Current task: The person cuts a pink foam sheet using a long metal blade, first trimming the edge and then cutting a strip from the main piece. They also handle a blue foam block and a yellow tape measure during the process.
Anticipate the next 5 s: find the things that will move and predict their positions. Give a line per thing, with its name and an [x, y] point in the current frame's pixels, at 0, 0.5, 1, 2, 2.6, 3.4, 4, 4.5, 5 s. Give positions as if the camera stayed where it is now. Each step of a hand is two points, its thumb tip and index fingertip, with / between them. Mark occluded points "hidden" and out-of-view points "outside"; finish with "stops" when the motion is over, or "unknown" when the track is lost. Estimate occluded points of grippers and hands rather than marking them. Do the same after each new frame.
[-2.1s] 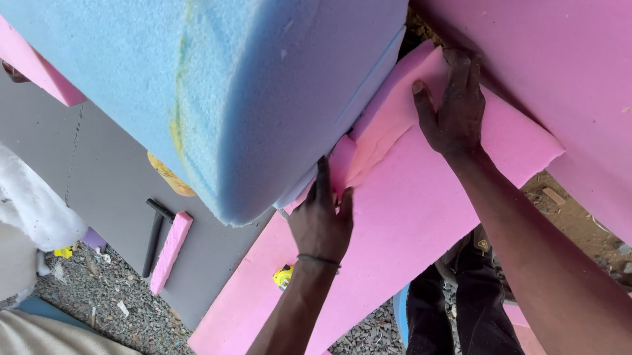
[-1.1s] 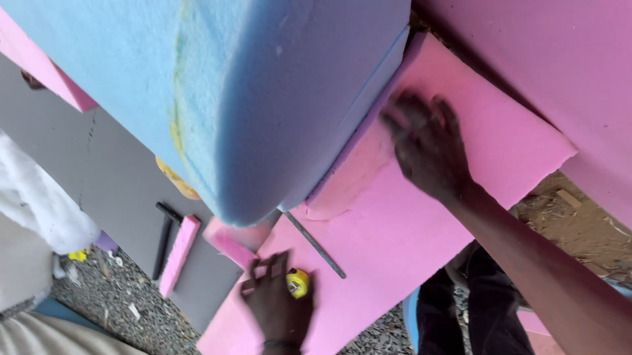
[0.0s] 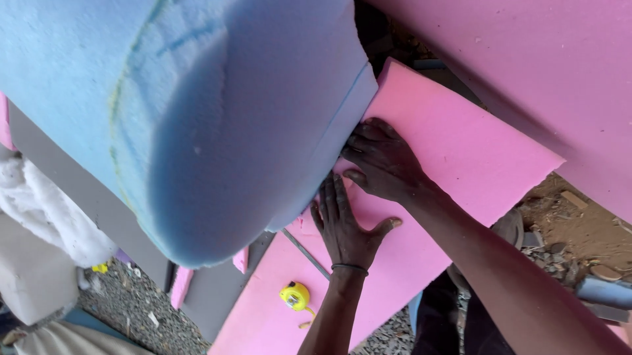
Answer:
left hand: [401, 223]/[339, 180] [392, 229]/[326, 191] [386, 231]/[325, 192] [416, 169]/[371, 134] [415, 167]/[368, 129] [414, 167]/[366, 127] [414, 176]/[370, 132] [413, 203]/[387, 165] [383, 188]/[361, 177]
right hand: [342, 171]/[344, 154] [344, 169]/[345, 153] [372, 148]/[364, 131] [372, 98]/[382, 75] [400, 104]/[446, 59] unknown

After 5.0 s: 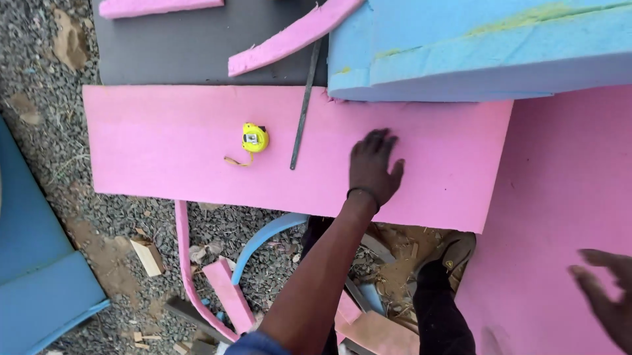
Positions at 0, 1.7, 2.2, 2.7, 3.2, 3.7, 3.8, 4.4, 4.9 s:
long metal hacksaw blade: [305, 104] outside hidden hidden [466, 244] [549, 201] [547, 204] [620, 159] [540, 101]
large pink foam sheet: [558, 217] hidden hidden outside outside stops
left hand: [398, 160]/[393, 139] outside unknown

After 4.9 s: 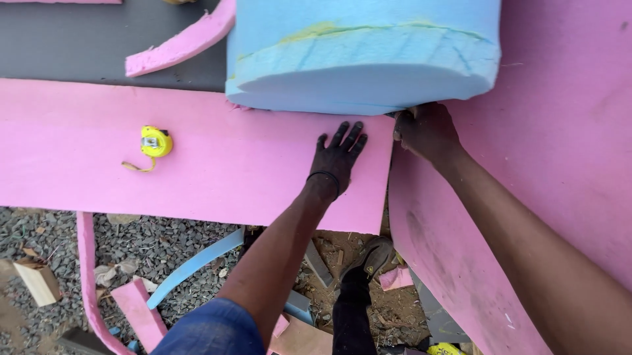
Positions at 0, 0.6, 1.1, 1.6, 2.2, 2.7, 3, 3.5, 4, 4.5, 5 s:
long metal hacksaw blade: [395, 115] [373, 121] [368, 123] [367, 130] [365, 154] [360, 175] [359, 187] [356, 207] [353, 228] [353, 240] [377, 290]
short pink foam offcut: hidden hidden hidden hidden hidden hidden [359, 163] [359, 163] [359, 163] [378, 178] [356, 220]
left hand: [347, 178]/[363, 139] [341, 171]/[364, 138] [348, 178]/[362, 135] [349, 182]/[361, 135] [351, 182]/[363, 135] [351, 225]/[348, 177] [350, 224]/[348, 176] [349, 226]/[347, 177] [350, 218]/[348, 176] stops
right hand: [401, 116]/[392, 125] [388, 123]/[380, 123] [371, 126]/[366, 127] [376, 130]/[370, 132] [373, 157]/[367, 157] [371, 179]/[365, 177] [364, 188]/[360, 186] [362, 211]/[358, 205] [359, 240]/[354, 228] [358, 252]/[355, 238] [382, 315]/[383, 306]

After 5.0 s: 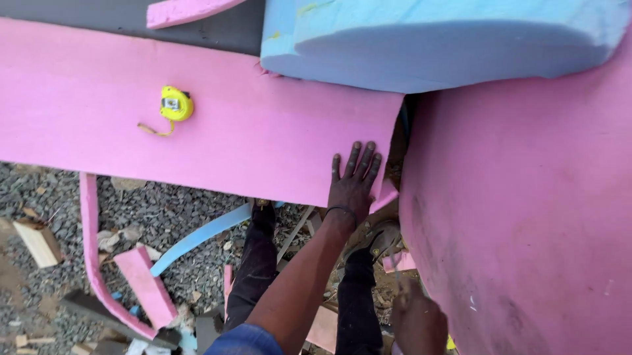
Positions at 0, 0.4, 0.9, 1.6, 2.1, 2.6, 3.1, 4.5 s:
long metal hacksaw blade: [397, 271] [430, 219] [448, 194] [423, 168] [403, 176] [258, 161] [55, 142] outside
left hand: [373, 196]/[380, 153] [386, 165]/[388, 130] [364, 141]/[391, 99] [367, 141]/[392, 100] [349, 184]/[346, 164] [171, 180]/[178, 185] [156, 164]/[159, 170] outside/[2, 157]
right hand: [402, 296]/[402, 287] [440, 267]/[441, 251] [454, 252]/[454, 237] [420, 228]/[422, 219] [395, 241]/[405, 236] [278, 235]/[289, 232] [92, 195]/[107, 187] outside

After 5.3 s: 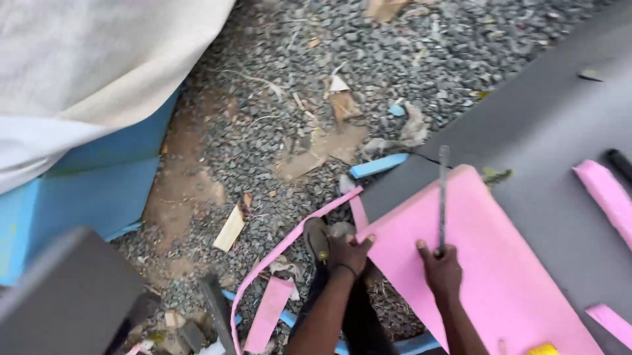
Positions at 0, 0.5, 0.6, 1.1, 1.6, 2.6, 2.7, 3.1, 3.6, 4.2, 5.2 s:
long metal hacksaw blade: [442, 202] [529, 202] [526, 198] [499, 160] [500, 164] [477, 176] [461, 174] [447, 169] [455, 179] [436, 191] [436, 214]
straight pink foam strip: hidden hidden hidden [447, 173] [446, 174] [440, 174] [446, 176] [444, 180] [442, 177] [432, 177] [417, 198]
left hand: [375, 237]/[360, 249] [447, 183]/[430, 176] [451, 177]/[439, 171] [448, 178]/[447, 179] [443, 178]/[444, 178] [428, 167]/[429, 170] [438, 165]/[429, 163] [430, 187]/[431, 190] [426, 183]/[430, 187] [418, 181]/[423, 185] [396, 208]/[394, 209]
right hand: [421, 241]/[435, 256] [532, 259]/[525, 240] [551, 243]/[539, 224] [534, 179]/[509, 173] [526, 173]/[509, 172] [505, 188]/[486, 189] [473, 176]/[466, 174] [466, 188]/[454, 182] [473, 189]/[456, 187] [446, 196]/[431, 195] [461, 228]/[444, 227]

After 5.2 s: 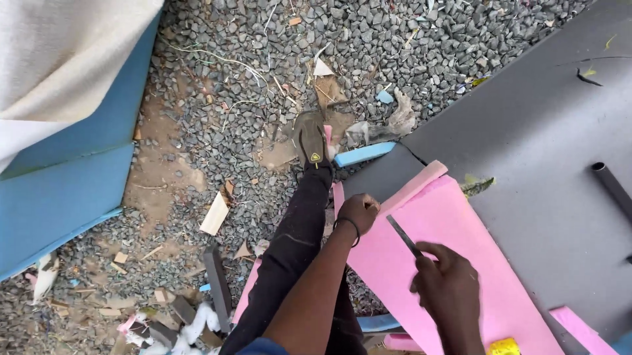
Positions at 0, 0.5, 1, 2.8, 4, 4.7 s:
long metal hacksaw blade: [403, 236] [389, 253] hidden hidden hidden hidden
straight pink foam strip: [393, 204] [393, 202] [389, 198] [482, 201] [503, 298] [503, 298]
left hand: [374, 209]/[371, 211] [372, 203]/[379, 208] [366, 198]/[375, 203] [420, 218]/[422, 212] [403, 204]/[387, 195] [439, 170]/[430, 174]
right hand: [424, 256]/[411, 248] [403, 283]/[398, 267] unknown

